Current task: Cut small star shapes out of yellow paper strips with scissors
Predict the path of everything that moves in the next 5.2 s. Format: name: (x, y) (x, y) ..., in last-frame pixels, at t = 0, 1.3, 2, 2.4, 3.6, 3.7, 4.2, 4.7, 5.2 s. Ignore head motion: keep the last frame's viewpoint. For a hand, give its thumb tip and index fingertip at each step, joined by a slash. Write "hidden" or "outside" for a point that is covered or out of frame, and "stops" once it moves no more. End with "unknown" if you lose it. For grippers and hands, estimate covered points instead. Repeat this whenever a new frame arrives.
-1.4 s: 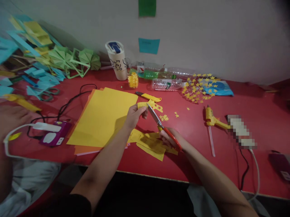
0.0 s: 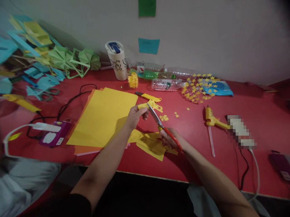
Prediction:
yellow paper strip with star cutouts: (143, 106) (142, 100) (144, 101) (145, 101) (145, 103) (144, 103) (142, 104) stops
left hand: (148, 109)/(147, 113) (144, 105)/(140, 109) (145, 107)/(142, 111) (146, 107)/(142, 111) (145, 108)/(141, 111) (145, 108)/(141, 111) (145, 108)/(143, 108) (147, 109)/(146, 109) (148, 109)/(145, 109)

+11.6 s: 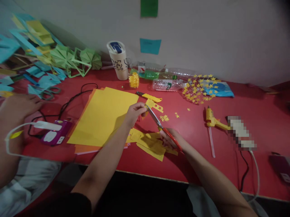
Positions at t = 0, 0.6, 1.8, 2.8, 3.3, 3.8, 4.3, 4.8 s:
red-handled scissors: (162, 128) (162, 127) (170, 120) (178, 118) (175, 119) (168, 125) (164, 128) (164, 131)
yellow paper strip with star cutouts: (145, 113) (146, 112) (157, 125) (159, 117) (150, 119) (141, 103) (139, 108) (137, 108)
left hand: (147, 109)/(144, 112) (147, 108)/(145, 111) (160, 122)/(155, 125) (165, 126)/(158, 130) (161, 125)/(154, 132) (149, 103)/(149, 111) (147, 107)/(147, 115) (146, 108)/(146, 116)
right hand: (155, 132)/(163, 138) (155, 132)/(163, 137) (162, 122)/(167, 129) (165, 122)/(169, 125) (163, 124)/(168, 127) (161, 132)/(167, 134) (156, 138)/(163, 138) (155, 138)/(163, 139)

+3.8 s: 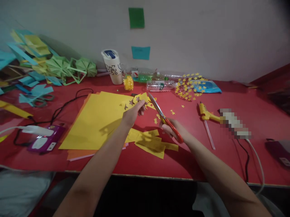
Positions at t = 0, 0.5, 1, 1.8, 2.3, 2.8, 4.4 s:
red-handled scissors: (164, 119) (161, 123) (160, 124) (160, 125) (161, 126) (161, 126) hidden
yellow paper strip with star cutouts: (136, 101) (134, 105) (132, 105) (132, 105) (132, 106) (131, 106) (129, 112)
left hand: (144, 100)/(144, 107) (142, 104)/(143, 111) (141, 104)/(142, 112) stops
right hand: (157, 126)/(164, 129) (154, 132)/(161, 133) (153, 131)/(161, 134) stops

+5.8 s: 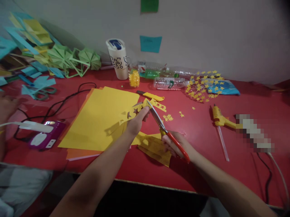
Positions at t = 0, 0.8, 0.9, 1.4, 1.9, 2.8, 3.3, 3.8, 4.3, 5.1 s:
yellow paper strip with star cutouts: (135, 112) (136, 104) (136, 104) (140, 97) (143, 98) (147, 101) (147, 101) (147, 101) (139, 101) (139, 102)
left hand: (149, 104)/(146, 115) (145, 103)/(143, 109) (145, 104)/(143, 109) (144, 100)/(140, 109) (144, 101)/(141, 108) (146, 105)/(144, 111) (146, 105)/(144, 110) (146, 105)/(144, 110) (146, 104)/(142, 105) (148, 105)/(144, 107)

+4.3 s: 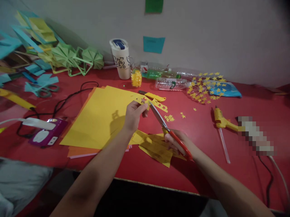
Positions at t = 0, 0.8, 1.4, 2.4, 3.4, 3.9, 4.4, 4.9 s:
yellow paper strip with star cutouts: (141, 100) (141, 101) (140, 104) (140, 104) (149, 101) (148, 99) stops
left hand: (148, 104)/(144, 105) (150, 105)/(147, 107) (151, 106)/(145, 108) (149, 107)/(144, 108) (152, 105)/(149, 110) (149, 102)/(144, 106) (150, 104)/(146, 108) (149, 105)/(145, 108)

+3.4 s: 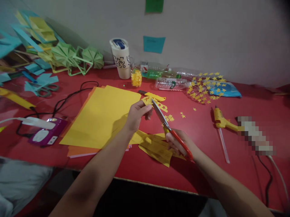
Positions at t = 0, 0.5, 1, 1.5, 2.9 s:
left hand: (152, 105)/(149, 110) (149, 101)/(144, 106) (150, 104)/(146, 108) (149, 105)/(145, 108) (146, 105)/(144, 108)

